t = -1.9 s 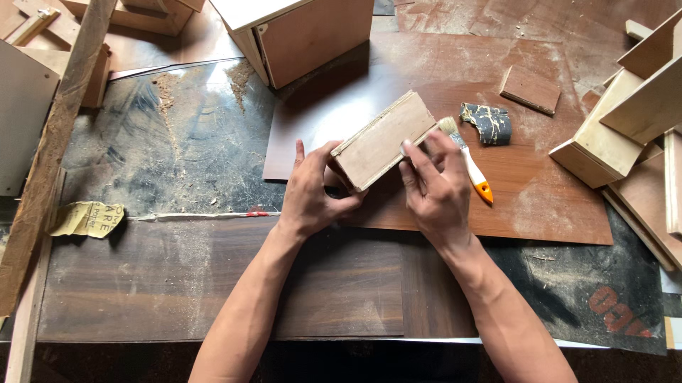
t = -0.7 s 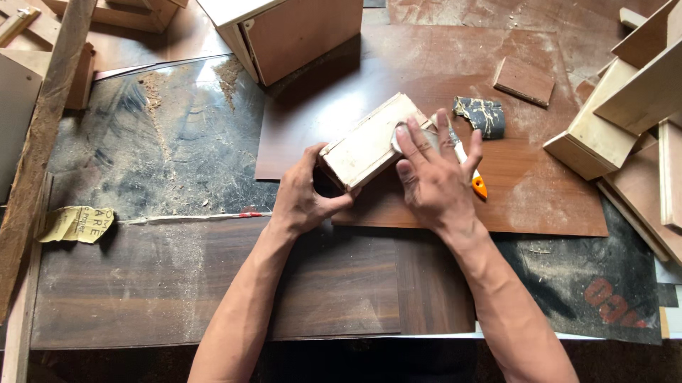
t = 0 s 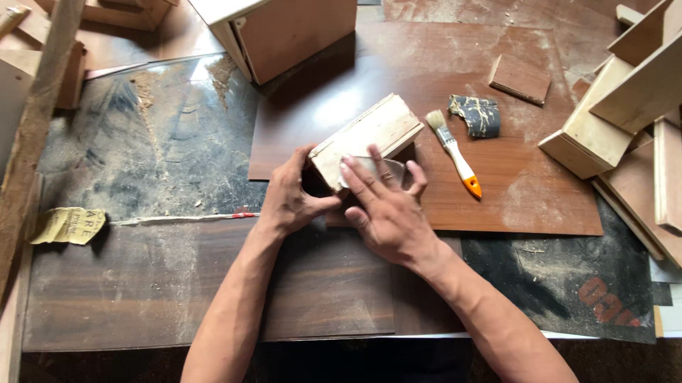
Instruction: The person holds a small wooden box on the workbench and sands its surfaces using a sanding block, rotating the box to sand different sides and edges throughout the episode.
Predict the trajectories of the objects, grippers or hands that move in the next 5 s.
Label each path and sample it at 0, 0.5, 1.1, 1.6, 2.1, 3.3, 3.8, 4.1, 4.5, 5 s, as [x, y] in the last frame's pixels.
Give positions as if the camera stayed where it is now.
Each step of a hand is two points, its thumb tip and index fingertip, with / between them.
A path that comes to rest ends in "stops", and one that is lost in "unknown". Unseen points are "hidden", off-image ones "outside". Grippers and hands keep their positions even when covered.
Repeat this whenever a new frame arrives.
pale sandpaper piece: [371, 172] [369, 174] [388, 154] [368, 170] [391, 163] [391, 149] [406, 142] [383, 161] [406, 138] [396, 147]
right hand: [360, 198]/[354, 159] [359, 198]/[353, 158] [358, 181]/[357, 140] [349, 203]/[340, 156] [371, 197]/[369, 149] [367, 182]/[367, 141] [377, 169]/[380, 129] [364, 190]/[359, 147] [374, 170]/[374, 130] [367, 180]/[370, 138]

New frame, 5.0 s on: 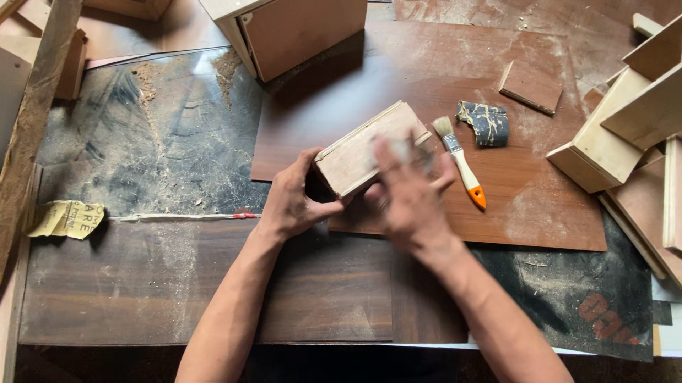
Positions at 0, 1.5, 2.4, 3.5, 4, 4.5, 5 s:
pale sandpaper piece: [402, 153] [368, 177] [377, 174] [408, 147] [420, 138] [381, 170] [404, 153]
right hand: [370, 185]/[376, 142] [353, 205]/[357, 150] [355, 211]/[360, 151] [377, 187]/[377, 139] [388, 171]/[390, 132] [359, 196]/[378, 156] [404, 166]/[391, 157]

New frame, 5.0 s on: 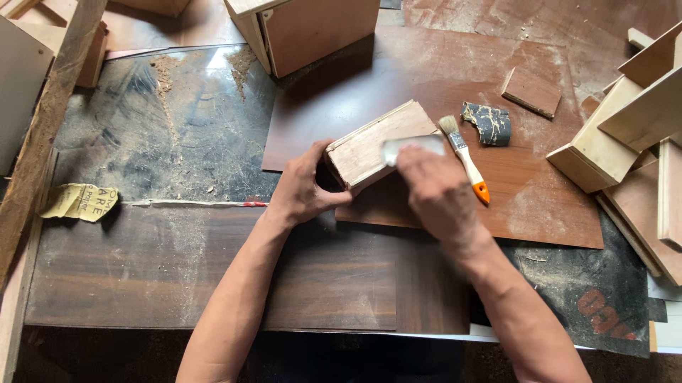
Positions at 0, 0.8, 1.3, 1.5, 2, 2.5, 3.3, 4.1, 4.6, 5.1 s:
small plywood box: [384, 146] [382, 148] [384, 148] [383, 147] [382, 147] [383, 150] [389, 152] [391, 160] [392, 159] [396, 157]
pale sandpaper piece: [411, 150] [406, 157] [360, 183] [430, 137] [432, 134] [404, 153] [425, 138] [430, 137] [422, 142] [376, 169]
left hand: [350, 195]/[336, 143] [352, 198]/[338, 146] [354, 196]/[339, 148] [353, 197]/[340, 148] [352, 197]/[337, 149] [355, 200]/[339, 148] [363, 203]/[347, 150] [363, 209]/[352, 157] stops
right hand: [410, 162]/[398, 154] [411, 168]/[394, 157] [385, 191]/[367, 181] [417, 154]/[400, 145] [424, 153]/[407, 142] [413, 167]/[393, 157] [416, 160]/[396, 152] [414, 155]/[400, 148] [423, 161]/[402, 152] [390, 169]/[377, 161]

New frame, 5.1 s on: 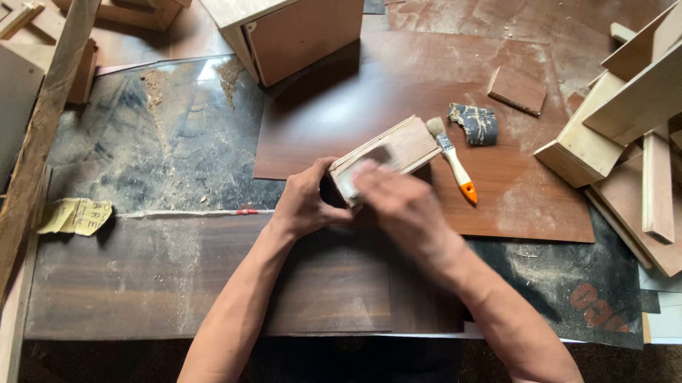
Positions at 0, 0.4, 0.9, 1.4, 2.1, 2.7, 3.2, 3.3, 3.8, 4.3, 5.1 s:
pale sandpaper piece: [364, 173] [382, 140] [356, 152] [343, 161] [412, 114] [381, 124] [383, 128] [338, 159] [338, 165] [337, 172] [408, 123]
left hand: [357, 213]/[341, 161] [355, 207]/[339, 159] [358, 206]/[328, 134] [354, 206]/[305, 123] [353, 199]/[293, 124] [351, 202]/[290, 122] [352, 202]/[289, 124] [355, 203]/[289, 124] [353, 204]/[285, 125] [355, 203]/[290, 121] [353, 203]/[335, 155]
right hand: [379, 173]/[365, 165] [375, 165]/[368, 155] [365, 159]/[355, 151] [354, 166]/[344, 158] [385, 132]/[376, 137] [371, 150]/[369, 147] [373, 144]/[370, 153] [350, 161]/[339, 160] [353, 166]/[338, 160] [351, 170]/[340, 167] [379, 143]/[377, 146]

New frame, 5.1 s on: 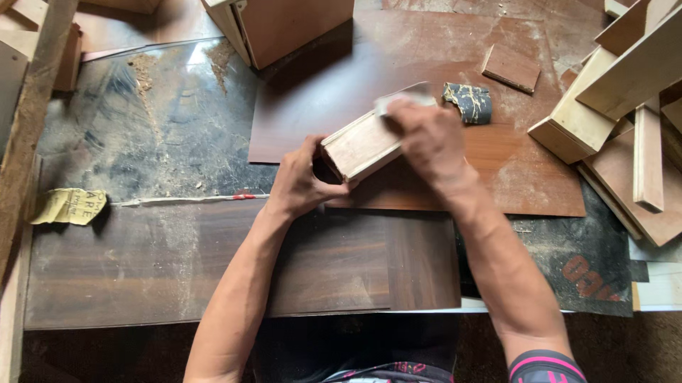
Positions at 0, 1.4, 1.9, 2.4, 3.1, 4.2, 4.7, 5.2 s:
pale sandpaper piece: [404, 102] [390, 105] [354, 120] [351, 138] [390, 138] [363, 164] [387, 144] [424, 119]
left hand: [350, 185]/[331, 137] [349, 183]/[289, 103] [353, 183]/[286, 102] [353, 183]/[286, 101] [349, 185]/[332, 133] stops
right hand: [375, 123]/[373, 126] [374, 128]/[371, 121] [356, 137]/[349, 132] [367, 148]/[349, 144] [402, 148]/[384, 142] [382, 172]/[367, 163] [393, 149]/[383, 141] [406, 137]/[399, 129]

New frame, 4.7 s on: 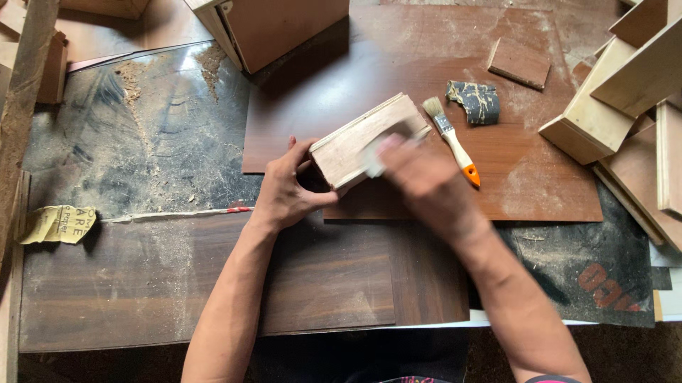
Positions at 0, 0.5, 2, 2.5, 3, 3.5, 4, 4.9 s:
pale sandpaper piece: [388, 149] [426, 123] [362, 167] [422, 119] [416, 126] [375, 159] [347, 185] [347, 181]
right hand: [394, 155]/[383, 147] [408, 142]/[400, 134] [380, 168]/[364, 162] [407, 142]/[391, 136] [405, 143]/[393, 135] [387, 165]/[376, 156] [370, 189]/[356, 174] [367, 191]/[353, 178]

